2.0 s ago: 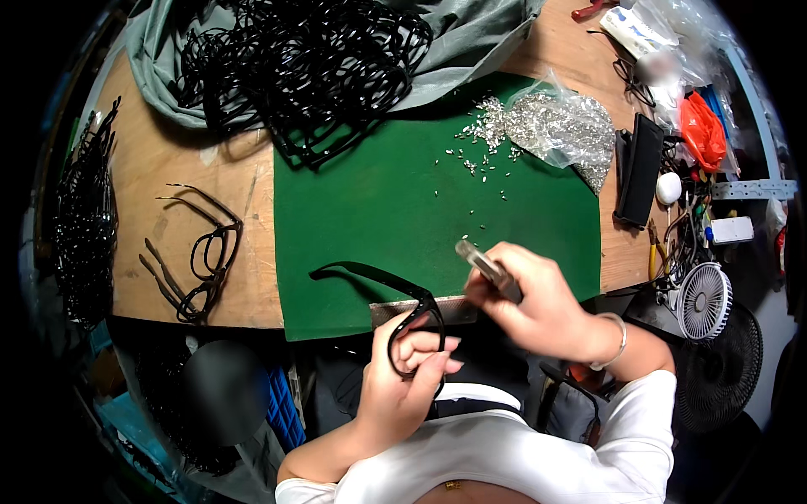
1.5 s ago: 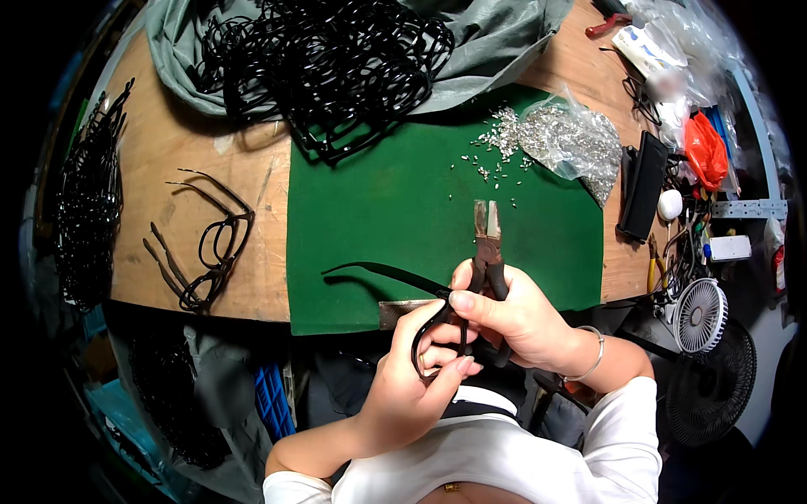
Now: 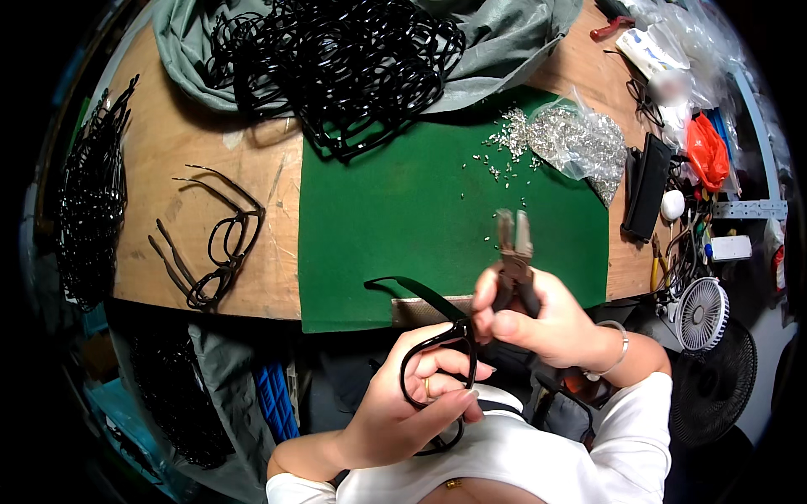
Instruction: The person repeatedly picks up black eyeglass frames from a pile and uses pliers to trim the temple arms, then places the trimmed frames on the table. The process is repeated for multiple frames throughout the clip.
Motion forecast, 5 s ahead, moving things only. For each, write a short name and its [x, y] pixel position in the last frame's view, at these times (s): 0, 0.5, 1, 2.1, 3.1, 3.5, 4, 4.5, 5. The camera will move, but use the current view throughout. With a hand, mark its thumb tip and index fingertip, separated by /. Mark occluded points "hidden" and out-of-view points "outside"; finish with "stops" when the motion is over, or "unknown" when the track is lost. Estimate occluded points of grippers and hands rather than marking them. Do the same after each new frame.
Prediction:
pliers with dark handles: [514, 268] [506, 344] [503, 341] [676, 301] [513, 205] [503, 229] [502, 174] [512, 216] [520, 179]
black eyeglass frame: [441, 363] [430, 369] [430, 370] [225, 240] [234, 233] stops
black eyeglass frame: hidden hidden hidden hidden [477, 210] [354, 234] [391, 219] [415, 225] [397, 229]
left hand: [463, 399]/[455, 325] [453, 409]/[456, 351] [453, 409]/[457, 348] [239, 238]/[226, 224] [397, 177]/[410, 201] [404, 326]/[335, 261] [448, 331]/[352, 224] [479, 337]/[404, 241] [471, 339]/[370, 247]
right hand: [484, 323]/[477, 310] [507, 370]/[504, 347] [502, 371]/[523, 352] [610, 373]/[612, 362] [530, 225]/[519, 184] [517, 246]/[515, 200] [518, 192]/[517, 154] [530, 234]/[532, 192] [529, 197]/[532, 187]

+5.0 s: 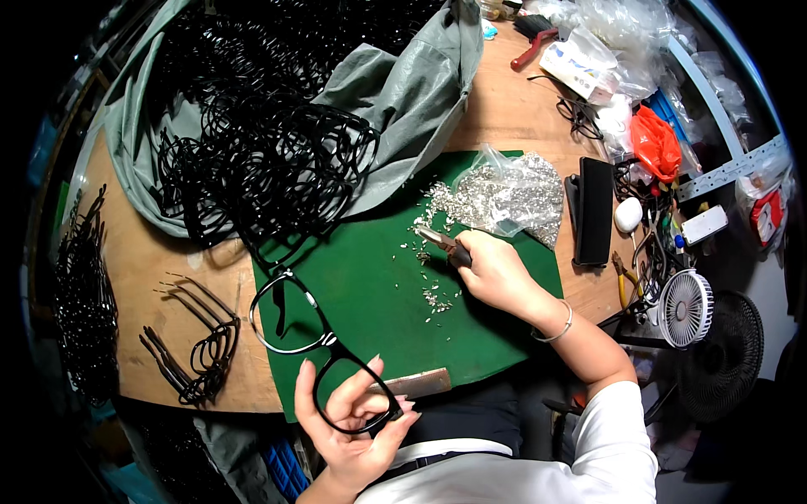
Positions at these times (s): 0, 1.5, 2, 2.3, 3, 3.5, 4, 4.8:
pliers with dark handles: [451, 248] [423, 313] [436, 300] [432, 313] [436, 377] [441, 315] [430, 316] [427, 339]
black eyeglass frame: [325, 341] [337, 285] [297, 288] [258, 302] [265, 334] [330, 337] [345, 331] [339, 329]
left hand: [412, 415]/[304, 364] [415, 356]/[334, 299] [379, 357]/[293, 306] [352, 368]/[244, 319] [332, 399]/[248, 347] [405, 419]/[295, 354] [414, 398]/[332, 353] [418, 393]/[324, 356]
right hand: [464, 263]/[465, 253] [400, 347]/[407, 347] [413, 337]/[420, 328] [439, 327]/[434, 312] [455, 373]/[432, 346] [455, 327]/[457, 315] [450, 329]/[447, 314] [408, 381]/[413, 379]

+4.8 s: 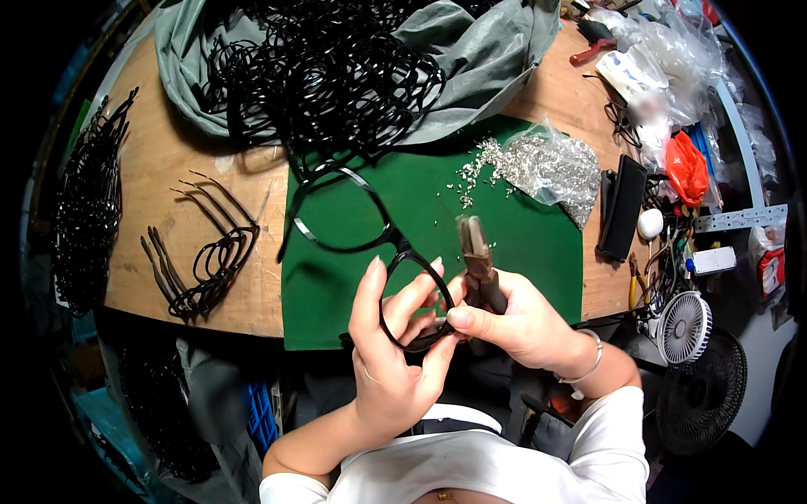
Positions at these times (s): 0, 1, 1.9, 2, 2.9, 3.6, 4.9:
pliers with dark handles: [480, 268] [468, 362] [473, 285] [470, 285] [475, 284] [477, 363] [471, 301]
black eyeglass frame: [391, 241] [401, 258] [393, 318] [410, 333] [430, 353] [403, 385] [225, 258]
left hand: [450, 332]/[375, 260] [446, 378]/[365, 265] [438, 389]/[381, 309] [436, 419]/[399, 315] [449, 391]/[435, 329] [421, 421]/[431, 369] [234, 252]/[215, 223]
right hand: [455, 309]/[454, 313] [464, 378]/[488, 363] [482, 298]/[484, 284] [478, 299]/[480, 285] [446, 318]/[445, 326] [472, 390]/[475, 373] [464, 321]/[472, 307]

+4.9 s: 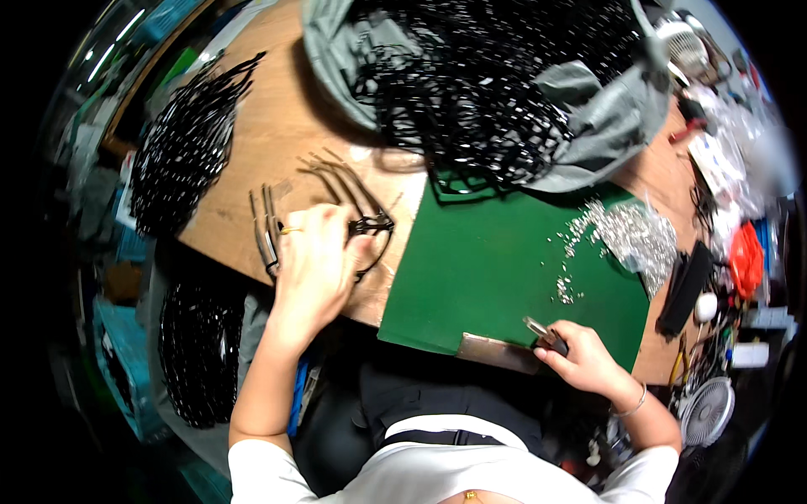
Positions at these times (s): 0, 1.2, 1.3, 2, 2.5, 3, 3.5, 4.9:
pliers with dark handles: [550, 338] [567, 326] [571, 306] [577, 318] [576, 317] [559, 386] [538, 384] [560, 329]
black eyeglass frame: hidden [501, 278] [497, 276] [495, 279] [518, 277] [524, 286] [521, 288] [511, 356]
left hand: [357, 237]/[343, 205] [476, 316]/[462, 292] [485, 338]/[459, 294] [521, 367]/[491, 288] [537, 362]/[512, 285] [527, 391]/[502, 287] [529, 388]/[508, 285] [512, 390]/[511, 343]
right hand: [540, 354]/[548, 343] [572, 337]/[577, 310] [573, 326]/[578, 306] [557, 336]/[562, 326] [551, 345]/[544, 349] [551, 406]/[541, 397] [532, 404]/[549, 391] [530, 343]/[535, 341]

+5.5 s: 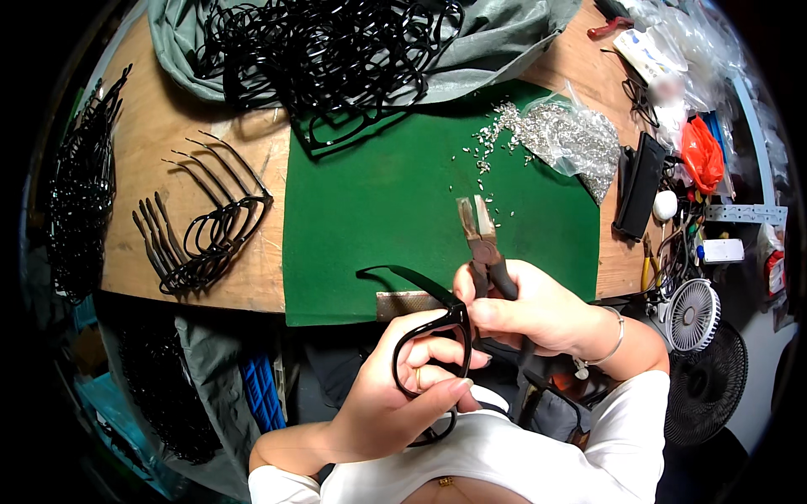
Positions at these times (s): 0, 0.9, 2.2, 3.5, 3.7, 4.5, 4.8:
pliers with dark handles: [485, 255] [496, 338] [500, 330] [494, 242] [485, 253] [497, 236] [513, 269]
black eyeglass frame: [435, 350] [427, 367] [423, 368] [196, 270] [135, 190] hidden hidden
nested stack of black eyeglass frames: [213, 241] [213, 241] [213, 241] [187, 274] [123, 194] [115, 144] [115, 144]
black eyeglass frame: [340, 130] [340, 130] [340, 130] [340, 130] [340, 130] [355, 110] [370, 117]
left hand: [456, 389]/[446, 314] [446, 406]/[455, 348] [439, 405]/[449, 344] [214, 285]/[212, 277] [145, 206]/[143, 189] [338, 154]/[335, 127] [349, 137]/[341, 111]
right hand: [471, 304]/[473, 318] [497, 372]/[500, 356] [503, 368]/[505, 341] [479, 267]/[483, 261] [460, 286]/[463, 272] [483, 257]/[487, 248] [492, 280]/[492, 269]

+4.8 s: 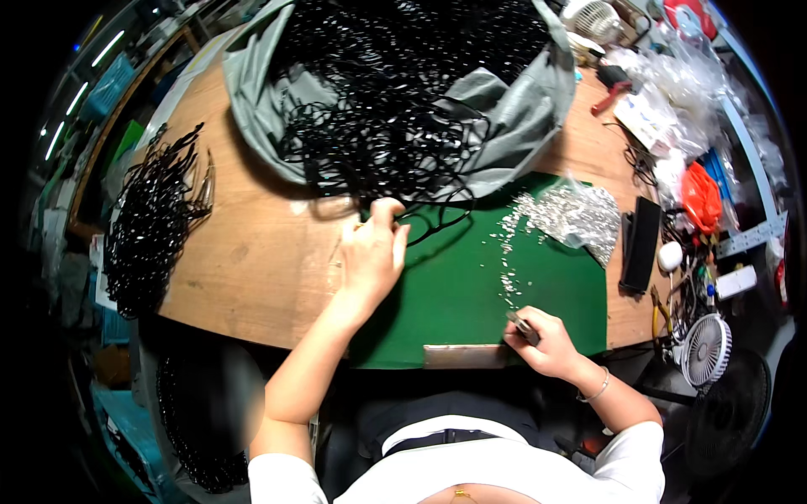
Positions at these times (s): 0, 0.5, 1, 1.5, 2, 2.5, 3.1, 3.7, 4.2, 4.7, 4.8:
pliers with dark handles: [525, 329] [553, 314] [512, 302] [529, 322] [511, 315] [509, 322] [504, 328] [509, 302] [534, 307] [515, 314] [513, 312]
black eyeglass frame: [414, 217] [433, 337] [431, 303] [452, 291] [469, 284] [468, 288] [461, 291] [456, 271] [428, 278] [436, 301] [444, 301]
left hand: [398, 230]/[392, 210] [377, 323]/[386, 338] [450, 374]/[389, 307] [484, 364]/[436, 304] [491, 366]/[450, 293] [488, 379]/[446, 293] [482, 381]/[440, 296] [485, 346]/[445, 268] [463, 358]/[418, 284] [464, 378]/[423, 314] [471, 377]/[429, 314]
right hand: [508, 338]/[508, 330] [544, 329]/[545, 320] [522, 315]/[523, 306] [507, 344]/[511, 334] [490, 347]/[491, 352] [497, 359]/[484, 363] [490, 362]/[480, 364] [487, 326]/[481, 332] [527, 316]/[527, 306] [518, 330]/[520, 319] [514, 329]/[519, 319]

